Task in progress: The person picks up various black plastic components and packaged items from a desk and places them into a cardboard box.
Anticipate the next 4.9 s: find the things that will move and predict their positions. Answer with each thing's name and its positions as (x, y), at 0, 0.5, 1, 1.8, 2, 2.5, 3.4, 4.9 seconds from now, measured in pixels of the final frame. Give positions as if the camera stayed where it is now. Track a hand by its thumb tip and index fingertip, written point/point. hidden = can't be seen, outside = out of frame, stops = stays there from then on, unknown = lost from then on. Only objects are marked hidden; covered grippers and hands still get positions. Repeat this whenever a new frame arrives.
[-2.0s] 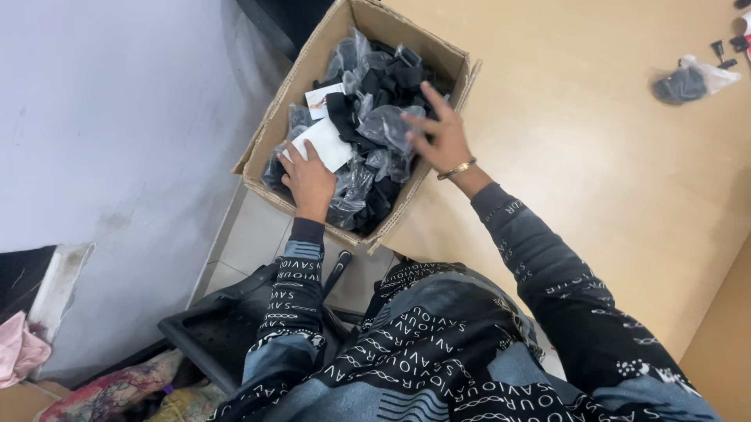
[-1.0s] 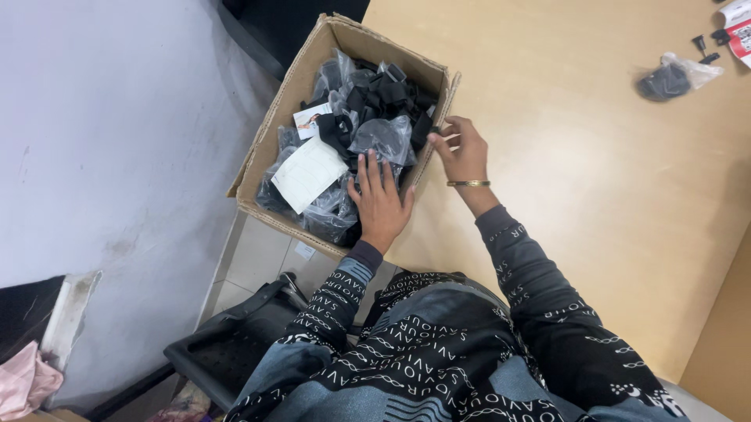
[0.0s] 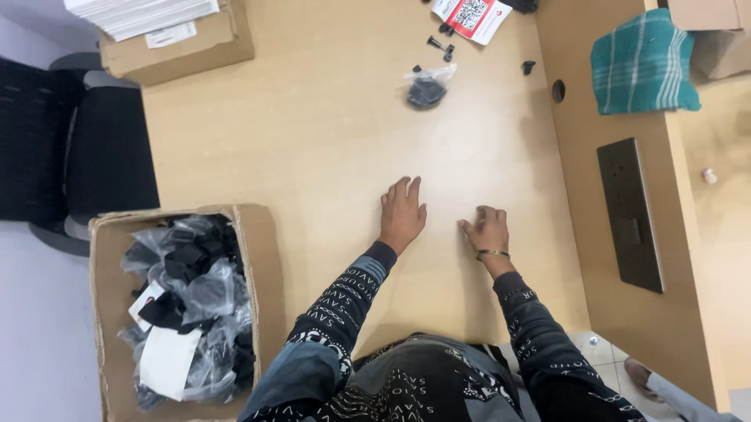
clear plastic bag with black part: (428, 88) (429, 83) (429, 114) (414, 123) (411, 143) (405, 192) (420, 86) (400, 130)
red and white QR code leaflet: (472, 14) (472, 14) (472, 14) (474, 66) (476, 125) (476, 170) stops
black thumb screw: (434, 43) (434, 43) (434, 43) (434, 43) (434, 43) (434, 43) (434, 43) (418, 71)
left hand: (422, 207)/(416, 177) (444, 114)/(443, 75) (431, 117)/(424, 107) (413, 137)/(408, 118) (406, 186)/(402, 160) (409, 192)/(393, 164) (420, 99)/(412, 84) (403, 141)/(394, 122)
right hand: (461, 221)/(480, 208) (488, 103)/(530, 78) (490, 68)/(502, 85) (475, 93)/(474, 98) (475, 146)/(473, 153) (461, 195)/(452, 212) (442, 70)/(457, 52) (429, 87)/(432, 87)

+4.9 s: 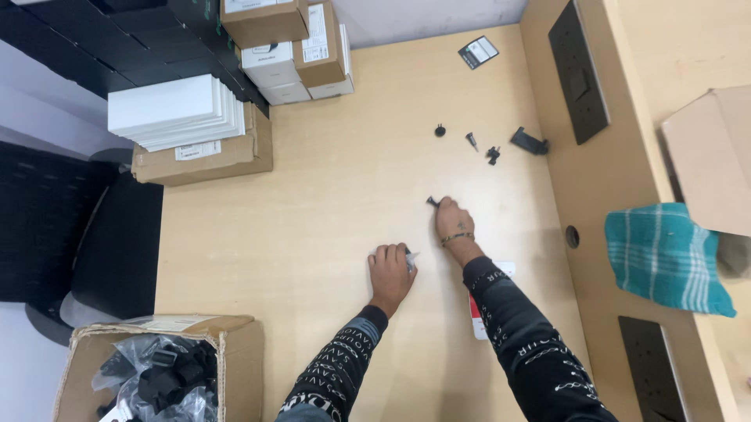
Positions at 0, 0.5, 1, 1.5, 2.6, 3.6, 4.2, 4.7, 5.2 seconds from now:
clear plastic bag with black part: (410, 259) (397, 349) outside outside outside (180, 405) stops
red and white QR code leaflet: (481, 309) (481, 309) (481, 309) (481, 309) (481, 309) (481, 309) (483, 312) (424, 341) outside
black thumb screw: (432, 202) (402, 334) outside outside hidden hidden hidden hidden hidden
left hand: (412, 265)/(404, 246) (398, 362)/(386, 348) outside outside outside outside/(190, 415) (427, 380)/(429, 367) (411, 368)/(401, 336) outside
right hand: (443, 209)/(446, 208) (412, 343)/(420, 340) outside outside outside (367, 413)/(371, 394) (490, 345)/(507, 327) (437, 341)/(439, 333) (247, 413)/(250, 405)

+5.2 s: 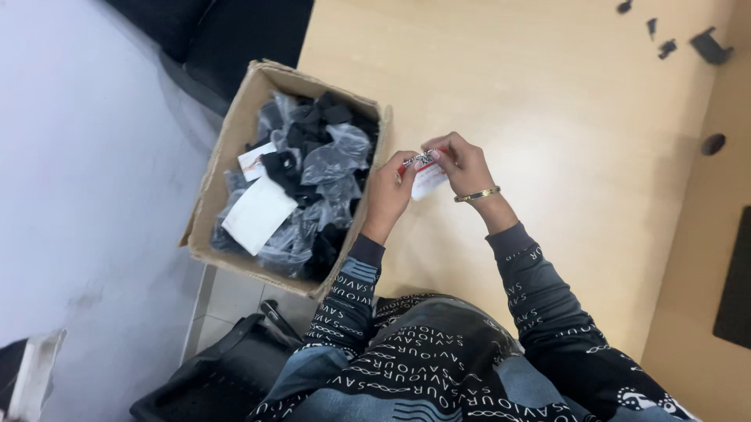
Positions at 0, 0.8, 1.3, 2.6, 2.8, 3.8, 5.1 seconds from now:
red and white QR code leaflet: (425, 169) (330, 184) (326, 185) hidden hidden hidden hidden
round black mount adapter: (624, 7) (624, 7) (624, 7) (624, 7) (624, 7) hidden (617, 51)
black thumb screw: (651, 27) (651, 27) (651, 27) (651, 27) (651, 27) (615, 53) (597, 61)
black mount connector with screw: (667, 48) (667, 48) (667, 48) (667, 48) (667, 48) hidden (629, 40)
black phone holder clamp: (711, 47) (711, 47) (711, 47) (711, 47) (711, 47) (674, 62) (613, 42)
left hand: (418, 165)/(416, 154) (341, 209)/(329, 189) (347, 209)/(334, 186) (578, 130)/(590, 90) (611, 79)/(621, 33) (606, 44)/(607, 57) (583, 44)/(606, 37)
right hand: (434, 155)/(438, 150) (356, 217)/(346, 192) (356, 218)/(348, 195) (594, 151)/(651, 128) (623, 103)/(691, 73) (659, 59)/(664, 65) (641, 21)/(661, 9)

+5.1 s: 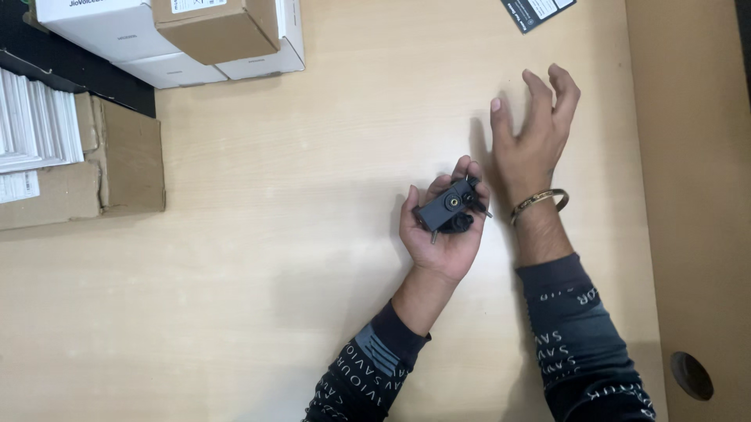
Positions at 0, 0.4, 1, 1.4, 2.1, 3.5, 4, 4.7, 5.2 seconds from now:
round black mount adapter: (460, 222) (426, 208) outside outside outside hidden hidden hidden hidden
black thumb screw: (435, 233) (405, 223) hidden hidden hidden hidden hidden hidden hidden
black mount connector with screw: (473, 199) (436, 184) outside outside outside hidden hidden hidden hidden
black phone holder clamp: (446, 205) (408, 194) outside outside outside outside stops
flat black battery with white label: (537, 11) outside (503, 355) outside outside outside stops
left hand: (407, 185)/(438, 177) (374, 180)/(399, 169) outside outside outside outside outside outside outside
right hand: (498, 103)/(526, 75) (486, 48)/(518, 9) (478, 380)/(480, 364) outside outside outside outside outside outside

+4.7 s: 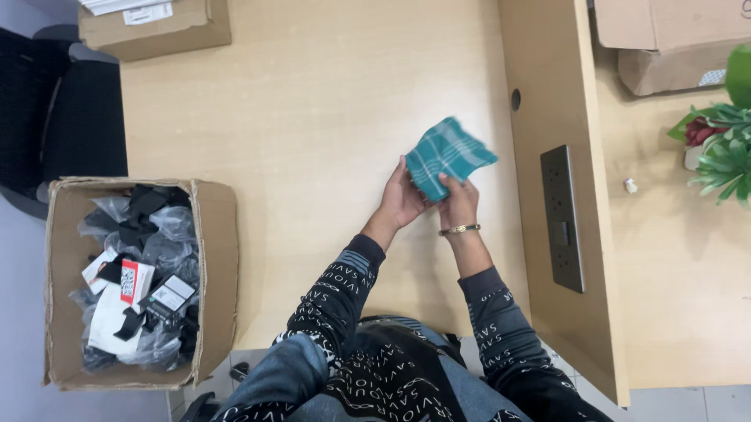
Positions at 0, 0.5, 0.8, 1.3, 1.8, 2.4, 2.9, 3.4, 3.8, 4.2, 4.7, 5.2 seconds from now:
teal checked cloth: (448, 156) (389, 225) (380, 214) (375, 235) (360, 229) (390, 113) outside outside outside outside (450, 22) (337, 210)
left hand: (402, 159)/(427, 163) (379, 223)/(380, 221) (380, 222)/(385, 219) (348, 233)/(357, 240) (366, 255)/(358, 231) (391, 145)/(384, 120) (369, 15)/outside outside outside outside (434, 37)/(441, 6) (343, 229)/(339, 210)
right hand: (444, 177)/(445, 170) (407, 208)/(428, 196) (393, 185)/(392, 171) (383, 266)/(388, 248) (367, 252)/(359, 228) (392, 141)/(389, 118) (372, 10)/outside outside outside outside (451, 42)/(462, 24) (361, 207)/(362, 202)

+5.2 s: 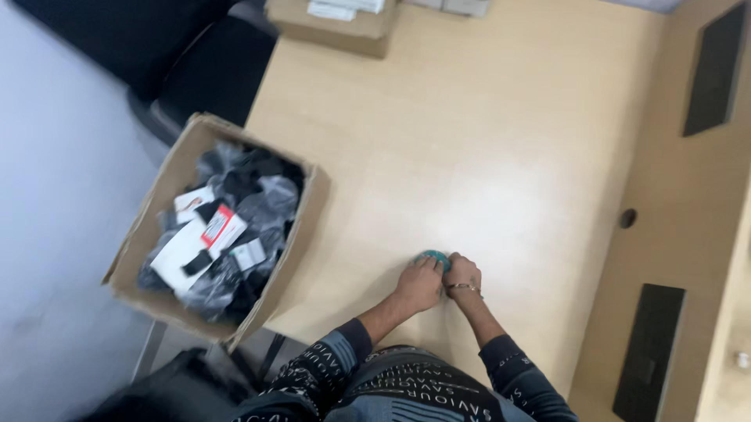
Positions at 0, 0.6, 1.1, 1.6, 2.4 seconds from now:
open cardboard box of parts: (217, 229) (242, 237) (373, 224) (635, 105) (635, 105)
clear plastic bag with black part: (277, 193) (292, 201) (442, 203) hidden hidden
red and white QR code leaflet: (223, 229) (230, 242) (368, 225) (683, 54) hidden
black phone holder clamp: (197, 263) (198, 283) (327, 265) (681, 106) (681, 106)
flat black battery with white label: (246, 254) (261, 266) (395, 259) hidden hidden
teal checked cloth: (435, 260) (307, 276) (453, 279) (568, 351) (512, 310)
left hand: (438, 284)/(440, 263) (193, 304)/(170, 312) (331, 288)/(336, 284) (578, 246)/(589, 229) (453, 289)/(457, 284)
right hand: (449, 266)/(451, 262) (292, 266)/(314, 254) (441, 263)/(466, 251) (570, 329)/(590, 333) (497, 325)/(524, 316)

